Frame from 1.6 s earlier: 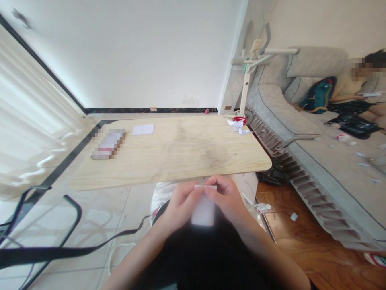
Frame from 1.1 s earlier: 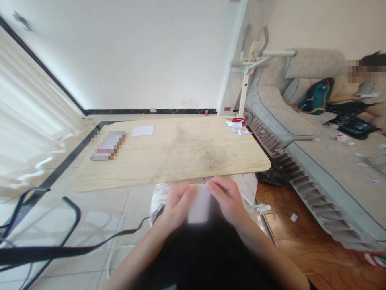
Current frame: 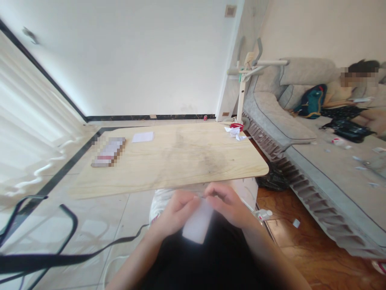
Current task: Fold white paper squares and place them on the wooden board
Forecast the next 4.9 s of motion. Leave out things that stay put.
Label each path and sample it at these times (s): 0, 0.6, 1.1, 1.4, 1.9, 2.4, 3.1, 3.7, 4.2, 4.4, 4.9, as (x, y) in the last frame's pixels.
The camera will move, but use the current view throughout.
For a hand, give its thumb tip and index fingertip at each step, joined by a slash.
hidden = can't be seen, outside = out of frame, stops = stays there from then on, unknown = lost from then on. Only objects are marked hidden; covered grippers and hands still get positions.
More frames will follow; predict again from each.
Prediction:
folded white paper: (198, 222) (198, 227) (198, 225) (196, 219) (189, 211) (200, 211) (198, 205) (197, 205) (201, 200) (204, 195) (208, 184)
left hand: (202, 197)/(191, 218) (203, 203)/(198, 215) (199, 199)/(194, 216) (195, 196)/(192, 212) (184, 189)/(180, 205) (193, 192)/(191, 206) (193, 188)/(190, 203) (192, 187)/(191, 203) (196, 188)/(199, 196) (200, 190)/(203, 195) (202, 191)/(200, 178)
right hand: (206, 197)/(210, 205) (201, 203)/(207, 212) (201, 201)/(209, 209) (203, 200)/(210, 207) (216, 186)/(215, 196) (209, 189)/(214, 200) (209, 185)/(211, 196) (207, 190)/(212, 199) (210, 186)/(216, 196) (213, 183)/(217, 193) (211, 180)/(210, 183)

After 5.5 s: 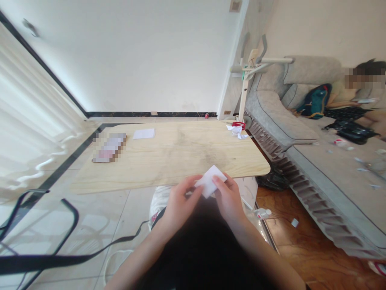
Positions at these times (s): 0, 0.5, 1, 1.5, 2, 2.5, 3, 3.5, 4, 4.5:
folded white paper: (210, 181) (210, 181) (210, 181) (211, 181) (205, 190) (203, 191) (199, 199) stops
left hand: (201, 186)/(202, 178) (201, 187)/(202, 178) (201, 187)/(202, 178) (201, 187)/(200, 179) (196, 185)/(197, 175) (195, 186)/(199, 177) (194, 182)/(196, 180) (192, 180)/(192, 186) (193, 180)/(194, 185) (195, 184)/(193, 192)
right hand: (213, 176)/(212, 178) (213, 177)/(213, 178) (214, 177)/(213, 178) (214, 176)/(214, 180) (204, 185)/(206, 193) (201, 187)/(202, 194) (198, 192)/(201, 198) (204, 185)/(210, 198) (208, 185)/(215, 200) (207, 184)/(212, 199)

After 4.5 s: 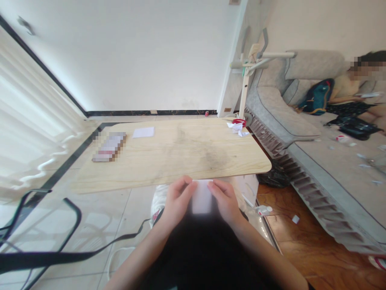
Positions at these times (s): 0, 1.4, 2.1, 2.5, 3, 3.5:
folded white paper: (202, 197) (199, 190) (202, 185) (206, 182) (194, 197) (200, 192)
left hand: (196, 183)/(194, 190) (201, 182)/(203, 191) (203, 185)/(204, 198) (206, 192)/(205, 203) (197, 180)/(197, 184) (140, 133)/(137, 137)
right hand: (208, 182)/(213, 197) (205, 182)/(207, 196) (207, 180)/(211, 193) (212, 177)/(215, 191) (200, 187)/(207, 200) (203, 184)/(212, 196)

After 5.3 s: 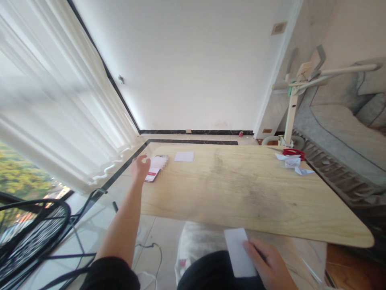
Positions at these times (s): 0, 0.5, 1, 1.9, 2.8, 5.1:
folded white paper: (239, 252) (254, 246) (250, 246) (253, 247) (254, 245) (243, 246)
left hand: (150, 157)/(150, 156) (250, 235)/(250, 231) (188, 154)/(186, 157) (186, 158)/(174, 155) (180, 153)/(177, 152) (161, 162)/(149, 158)
right hand: (242, 242)/(252, 264) (259, 238)/(262, 258) (261, 239)/(267, 260) (261, 237)/(268, 258) (260, 237)/(267, 260) (248, 237)/(255, 257)

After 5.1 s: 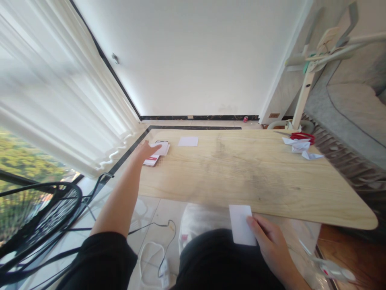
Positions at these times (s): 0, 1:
left hand: (162, 146)/(150, 143) (169, 148)/(159, 142)

